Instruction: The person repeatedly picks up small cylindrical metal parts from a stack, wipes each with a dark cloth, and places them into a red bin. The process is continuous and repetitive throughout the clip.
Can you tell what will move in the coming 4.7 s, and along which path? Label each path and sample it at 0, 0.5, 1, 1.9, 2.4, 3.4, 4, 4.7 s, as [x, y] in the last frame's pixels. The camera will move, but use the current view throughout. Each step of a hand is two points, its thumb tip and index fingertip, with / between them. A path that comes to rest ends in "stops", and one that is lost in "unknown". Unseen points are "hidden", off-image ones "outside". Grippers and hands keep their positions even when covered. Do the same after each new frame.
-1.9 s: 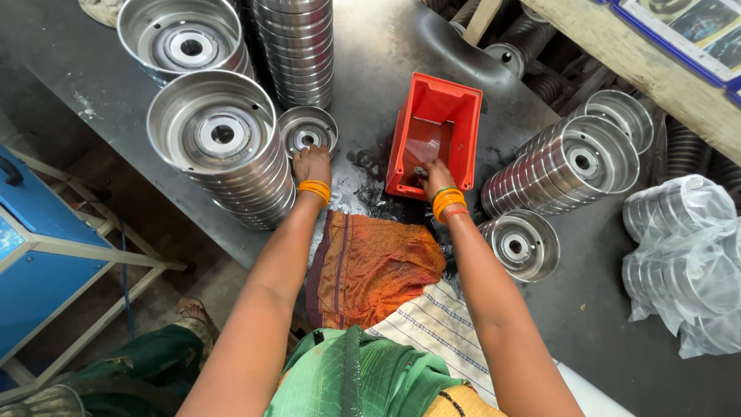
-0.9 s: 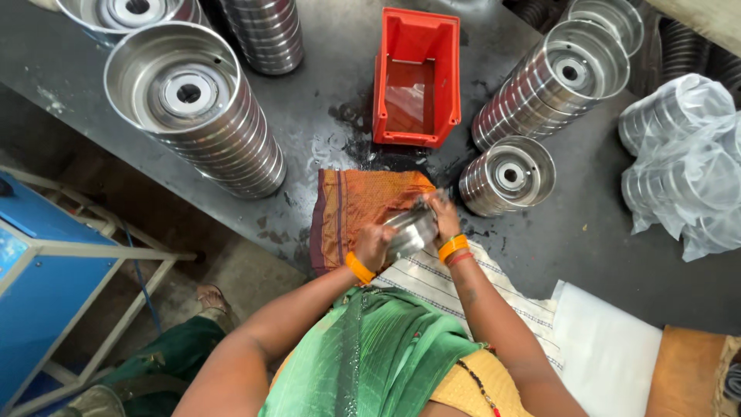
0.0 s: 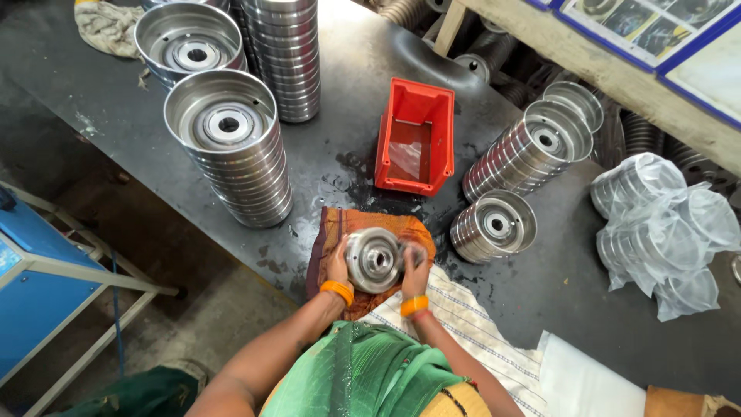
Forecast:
dark wiping cloth: [413, 253] [404, 234] [403, 253] [396, 249] [406, 247] [442, 282] [402, 162] [436, 205]
round steel pulley: [375, 259] [384, 258] [380, 256] [397, 247] [400, 249] [514, 207] stops
round steel pulley: [222, 115] [222, 115] [222, 115] [222, 115] [222, 115] [222, 115] [227, 109] [356, 186]
left hand: [339, 237]/[349, 234] [364, 238]/[374, 238] [376, 243]/[379, 240] [384, 279]/[373, 248] [384, 282]/[377, 262] [495, 235]/[503, 231] [261, 155]/[214, 119] [351, 231]/[343, 210]
right hand: [409, 249]/[408, 244] [399, 235]/[402, 225] [398, 254]/[400, 247] [398, 255]/[392, 240] [410, 267]/[407, 252] [443, 286]/[443, 276] [405, 165]/[401, 157] [454, 191]/[441, 188]

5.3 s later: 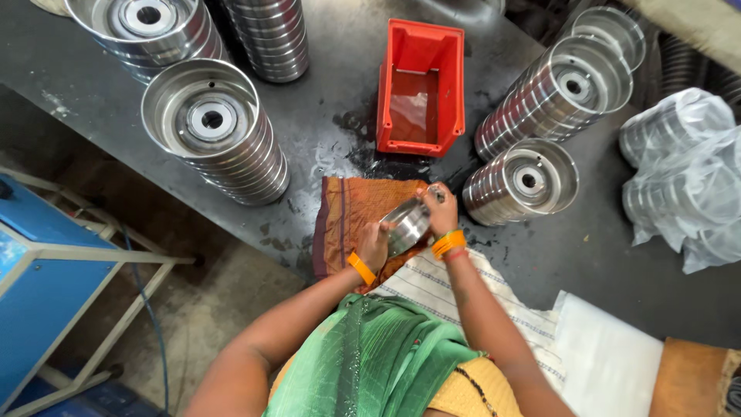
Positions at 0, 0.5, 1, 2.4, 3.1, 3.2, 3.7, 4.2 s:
dark wiping cloth: [435, 193] [388, 214] [407, 224] [441, 224] [390, 226] [396, 218] [449, 235] [437, 256]
round steel pulley: [406, 225] [380, 223] [377, 212] [387, 220] [397, 218] [398, 219] [407, 225] [537, 175]
left hand: [385, 229]/[388, 237] [369, 207]/[373, 225] [341, 200]/[356, 200] [390, 251]/[394, 243] [387, 257]/[374, 234] [387, 258]/[375, 236] [410, 254]/[405, 230] [514, 207]/[528, 201]
right hand: [414, 196]/[417, 202] [381, 210]/[390, 205] [397, 226]/[400, 215] [440, 222]/[435, 210] [406, 232]/[382, 221] [410, 227]/[390, 212] [449, 238]/[449, 224] [434, 261]/[436, 248]

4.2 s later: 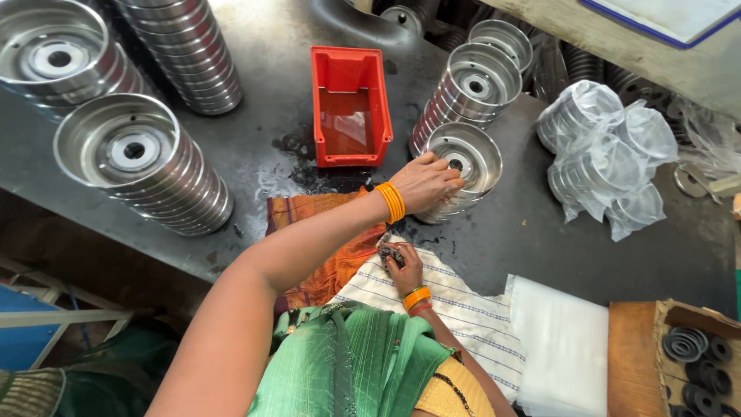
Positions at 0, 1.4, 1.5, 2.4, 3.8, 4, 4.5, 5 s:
dark wiping cloth: [391, 253] [398, 221] [385, 209] [336, 235] [357, 230] [358, 236] [390, 223] [343, 231]
round steel pulley: [119, 142] [302, 193] [331, 214] [332, 232] [340, 230] [341, 232] [344, 226] [343, 224]
left hand: [446, 193]/[457, 185] [289, 168]/[295, 177] [323, 179]/[334, 199] [318, 229]/[330, 236] [313, 217]/[330, 216] [318, 218]/[329, 212] [350, 257]/[354, 251] [335, 260]/[325, 239]
right hand: [389, 258]/[389, 245] [401, 222]/[403, 208] [387, 208]/[388, 192] [325, 237]/[328, 228] [355, 240]/[360, 225] [349, 244]/[359, 229] [385, 226]/[384, 217] [367, 241]/[343, 237]

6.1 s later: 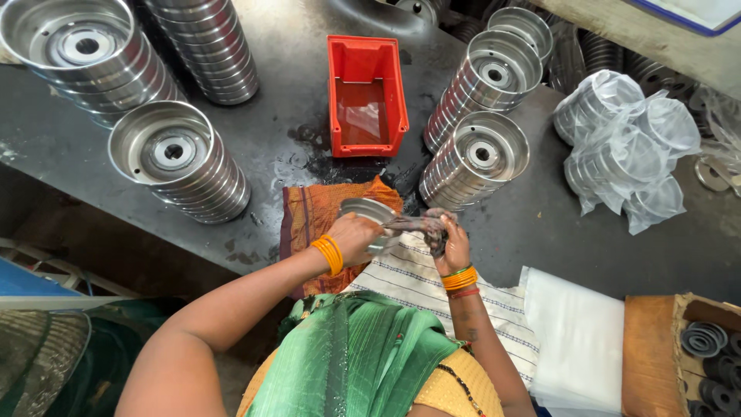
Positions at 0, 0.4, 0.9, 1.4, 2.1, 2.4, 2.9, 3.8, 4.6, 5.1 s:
dark wiping cloth: [431, 229] [479, 226] [413, 252] [413, 253] [395, 219] [405, 211] [411, 195] [342, 222] [381, 221] [402, 220]
round steel pulley: [368, 224] [362, 225] [436, 163] [495, 130] [503, 132] stops
round steel pulley: [163, 145] [163, 145] [163, 145] [163, 145] [163, 145] [150, 129] [288, 156] [337, 220] [361, 229] [376, 236]
left hand: [375, 257]/[382, 235] [356, 258]/[370, 241] [430, 225]/[433, 197] [467, 170]/[489, 138] [379, 223]/[380, 209] [226, 177]/[191, 152] [314, 175]/[307, 168] [335, 222]/[342, 237] [333, 220]/[353, 224] [343, 223]/[358, 223]
right hand: [444, 216]/[433, 214] [501, 220]/[490, 209] [420, 249]/[419, 243] [420, 249]/[419, 243] [395, 205]/[391, 196] [411, 199]/[406, 194] [426, 186]/[414, 176] [341, 217]/[344, 210] [356, 263]/[347, 254] [397, 213]/[398, 207]

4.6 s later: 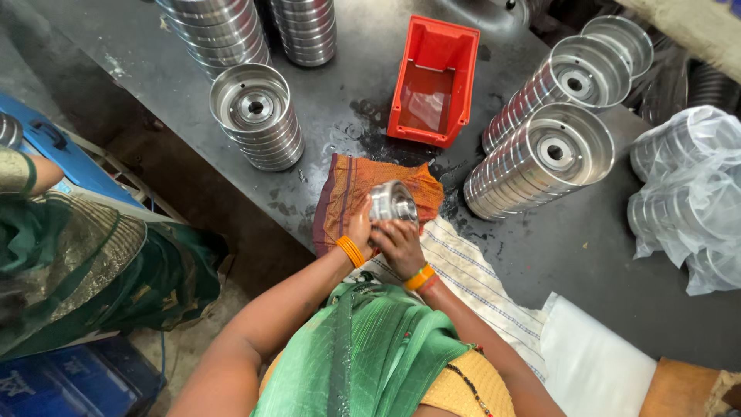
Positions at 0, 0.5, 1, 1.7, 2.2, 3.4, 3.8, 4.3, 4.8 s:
dark wiping cloth: [416, 206] [438, 211] [420, 233] [399, 204] [410, 206] [449, 195] [443, 169] [403, 155] [460, 219]
round steel pulley: [394, 206] [409, 220] [412, 217] [395, 196] [394, 192] [395, 210] [371, 213] [371, 211] [421, 220]
left hand: [368, 197]/[387, 206] [378, 201]/[392, 206] [414, 214]/[396, 198] [390, 232]/[381, 208] [390, 233]/[381, 211] [386, 243]/[385, 230] [357, 260]/[352, 247] [357, 261]/[353, 247] [410, 233]/[400, 219]
right hand: [381, 242]/[374, 231] [434, 203]/[436, 198] [415, 229]/[413, 228] [398, 209]/[395, 198] [414, 211]/[419, 205] [444, 205]/[455, 183] [439, 180]/[443, 162] [407, 170]/[398, 156] [473, 217]/[466, 203]

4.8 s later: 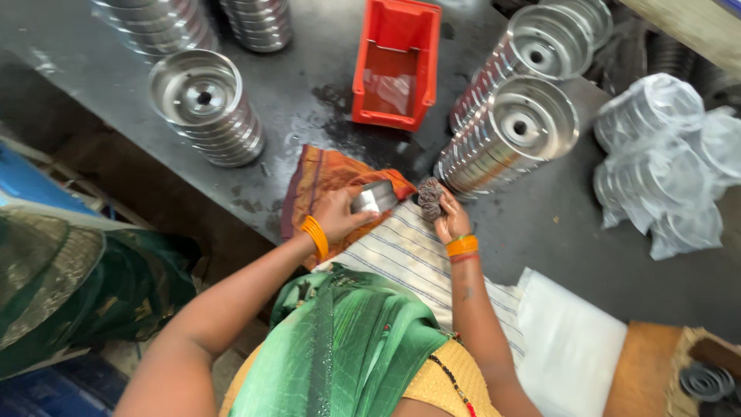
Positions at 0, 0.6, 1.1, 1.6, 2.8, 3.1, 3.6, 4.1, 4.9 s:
dark wiping cloth: [430, 198] [528, 260] [455, 208] [400, 194] [364, 167] [367, 204] [356, 183] [362, 196] [348, 189]
round steel pulley: [374, 199] [457, 224] [421, 210] stops
round steel pulley: [197, 89] [197, 89] [183, 80] [233, 73] [352, 206] [335, 201] [335, 199] [339, 192] [350, 184]
left hand: [376, 216]/[366, 203] [428, 245]/[440, 242] [217, 122]/[183, 91] [246, 90]/[241, 86] [339, 205]/[343, 216] [294, 191]/[303, 184] [299, 188]/[308, 186] [347, 185]/[340, 176] [342, 218]/[331, 195]
right hand: [442, 195]/[434, 182] [544, 266]/[540, 249] [480, 209]/[466, 190] [417, 183]/[401, 175] [362, 171]/[358, 169] [367, 208]/[368, 198] [356, 179]/[356, 170] [358, 201]/[363, 197] [352, 196]/[342, 184]

